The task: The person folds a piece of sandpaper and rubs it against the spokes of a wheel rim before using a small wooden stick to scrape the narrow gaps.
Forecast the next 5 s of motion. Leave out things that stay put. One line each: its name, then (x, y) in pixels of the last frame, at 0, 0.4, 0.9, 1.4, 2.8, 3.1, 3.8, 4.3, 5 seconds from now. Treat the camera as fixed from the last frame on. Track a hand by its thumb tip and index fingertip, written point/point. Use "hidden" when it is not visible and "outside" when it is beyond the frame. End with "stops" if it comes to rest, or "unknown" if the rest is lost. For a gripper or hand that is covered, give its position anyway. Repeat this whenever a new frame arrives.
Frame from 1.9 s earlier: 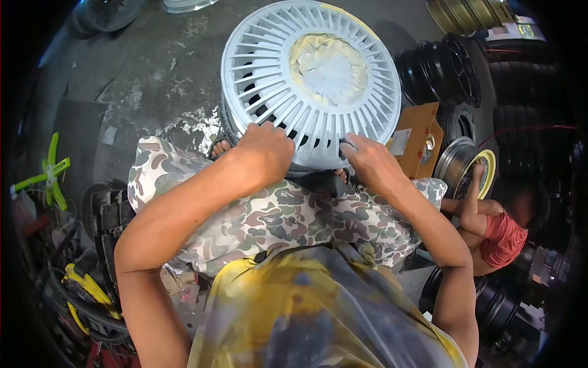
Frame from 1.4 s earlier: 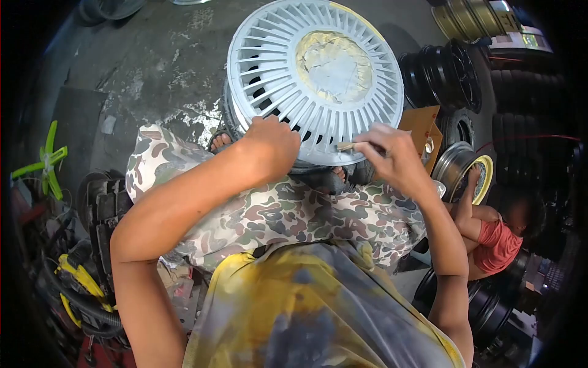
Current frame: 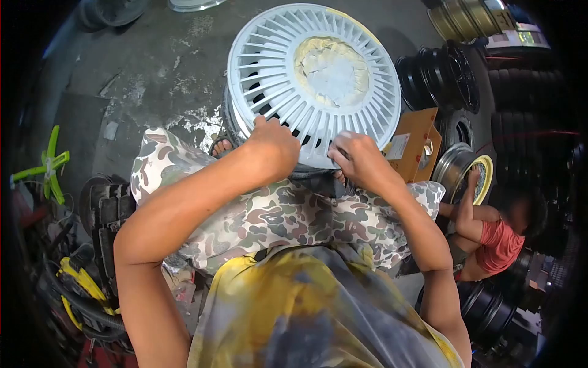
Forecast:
folded tan sandpaper: (333, 147) hidden hidden hidden hidden hidden hidden (370, 146) (359, 151)
left hand: (277, 160)/(279, 151) (285, 147)/(279, 144) (253, 102)/(247, 97) (237, 75)/(231, 73) (251, 74)/(242, 73) (243, 76)/(236, 76) (251, 79)/(244, 76) (281, 152)/(282, 142) (270, 149)/(270, 138)
right hand: (335, 152)/(338, 150) (327, 156)/(331, 155) (326, 153)/(331, 155) (327, 157)/(332, 158) (298, 144)/(301, 143) (306, 155)/(305, 150) (278, 137)/(283, 136) (385, 152)/(382, 145) (368, 161)/(365, 155)

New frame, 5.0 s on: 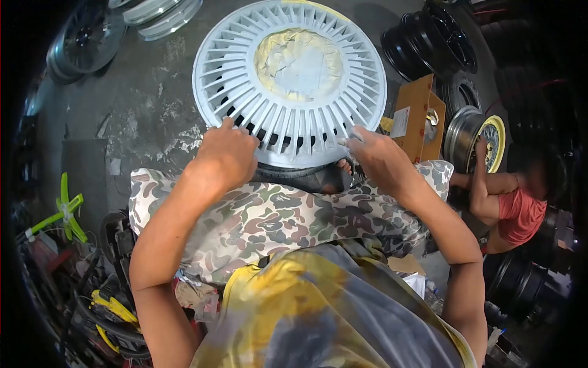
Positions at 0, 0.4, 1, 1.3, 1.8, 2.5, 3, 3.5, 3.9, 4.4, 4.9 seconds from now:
pale grey multi-spoke wheel rim: (290, 81) (291, 80) (287, 81) (286, 83) (287, 82) (287, 82) (291, 81) (292, 79) (280, 87) stops
folded tan sandpaper: (344, 142) (338, 135) (329, 145) (331, 146) (328, 149) (316, 149) (377, 89) (356, 85) (338, 133) (330, 132) (321, 131)
left hand: (249, 161)/(249, 149) (251, 160)/(250, 147) (248, 162)/(246, 152) (250, 164)/(250, 153) (251, 159)/(249, 148) (252, 159)/(249, 150) (213, 92)/(203, 95) (208, 88)/(204, 97) (200, 52)/(191, 50) (214, 48)/(204, 42) (213, 48)/(205, 43)
right hand: (355, 151)/(351, 145) (340, 138)/(340, 132) (344, 155)/(340, 150) (343, 157)/(338, 151) (343, 138)/(344, 141) (324, 149)/(326, 148) (388, 97)/(383, 92) (365, 94)/(368, 90) (353, 141)/(355, 135) (320, 167)/(313, 159) (320, 163)/(319, 165)

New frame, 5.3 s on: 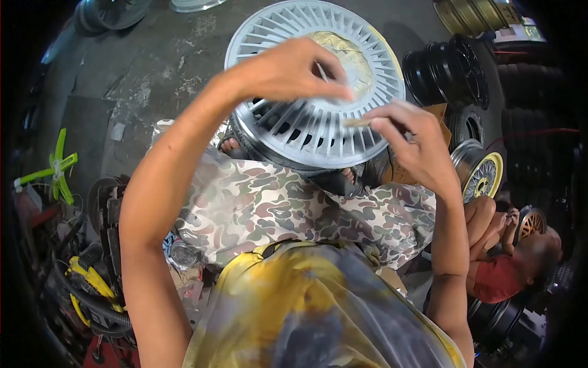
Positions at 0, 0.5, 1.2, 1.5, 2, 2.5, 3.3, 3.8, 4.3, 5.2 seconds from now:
folded tan sandpaper: (356, 121) (403, 112) (408, 120) (390, 124) hidden hidden hidden (367, 125) (364, 145) hidden
left hand: (341, 89)/(336, 75) (379, 114)/(377, 105) (385, 121)/(382, 117) (370, 123)/(367, 118) (331, 84)/(328, 63) (321, 87)/(315, 71) (316, 85)/(303, 79) (322, 147)/(312, 141) (311, 180)/(314, 154) (317, 181)/(310, 158)
right hand: (377, 128)/(372, 121) (388, 113)/(387, 104) (400, 126)/(397, 118) (398, 132)/(393, 122) (340, 155)/(341, 152) (339, 149)/(348, 154) (322, 142)/(326, 145) (381, 131)/(375, 127) (375, 154)/(373, 143) (375, 157)/(365, 145)

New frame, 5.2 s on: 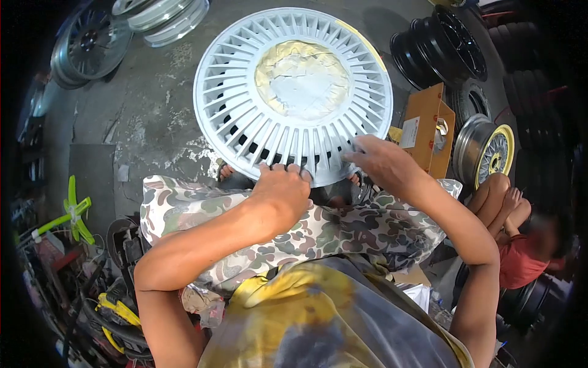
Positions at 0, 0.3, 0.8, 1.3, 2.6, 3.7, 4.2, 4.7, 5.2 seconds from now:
folded tan sandpaper: hidden hidden (362, 151) (358, 153) (360, 142) (373, 133) (382, 137) (372, 147) (368, 147)
left hand: (306, 204)/(297, 181) (306, 202)/(297, 182) (309, 186)/(300, 172) (297, 150)/(283, 139) (281, 131)/(270, 118) (267, 127)/(255, 116) (266, 122)/(255, 111) (258, 116)/(245, 106) (256, 113)/(245, 104)
right hand: (365, 168)/(352, 156) (359, 168)/(348, 160) (382, 162)/(369, 150) (374, 167)/(362, 153) (366, 150)/(360, 140) (387, 142)/(379, 135) (398, 143)/(393, 137) (386, 152)/(382, 146) (375, 153)/(372, 149)

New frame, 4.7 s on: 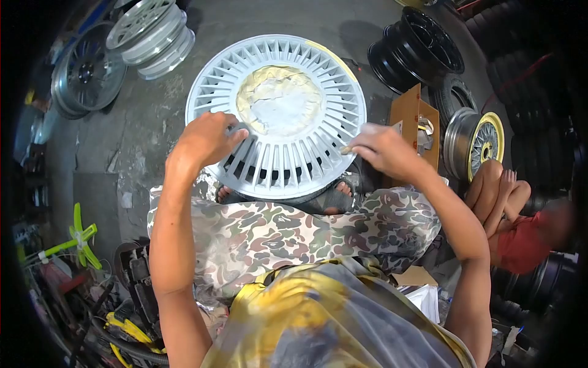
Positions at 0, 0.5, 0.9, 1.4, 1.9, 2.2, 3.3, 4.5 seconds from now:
folded tan sandpaper: (346, 149) (343, 150) (339, 143) (349, 127) (350, 123) (365, 90) (319, 153) (321, 171)
left hand: (243, 134)/(232, 127) (240, 130)/(231, 125) (227, 125)/(217, 118) (227, 121)/(208, 119) (220, 125)/(201, 124) (225, 110)/(207, 120) (208, 82)/(195, 76) (228, 87)/(218, 76)
right hand: (359, 151)/(356, 146) (350, 154)/(347, 151) (345, 149)/(341, 146) (352, 134)/(351, 130) (361, 128)/(358, 124) (376, 98)/(376, 92) (328, 163)/(334, 157) (332, 181)/(328, 175)

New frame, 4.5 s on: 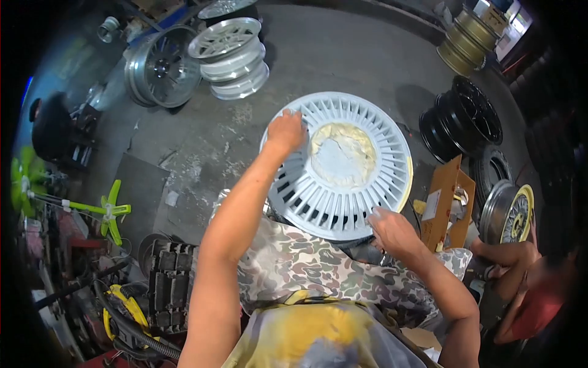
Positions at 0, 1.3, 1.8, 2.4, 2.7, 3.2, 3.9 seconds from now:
folded tan sandpaper: (369, 219) hidden hidden hidden hidden (366, 220) (356, 221)
left hand: (305, 130)/(297, 118) (302, 146)/(292, 135) (303, 145)/(293, 132) (301, 146)/(295, 132) (295, 143)/(291, 133) (297, 141)/(289, 131) (299, 138)/(289, 131)
right hand: (376, 229)/(374, 223) (376, 224)/(379, 222) (373, 222)/(374, 220) (381, 229)/(379, 226) (380, 226)/(375, 218) (380, 214)/(385, 219) (365, 227)/(364, 225)

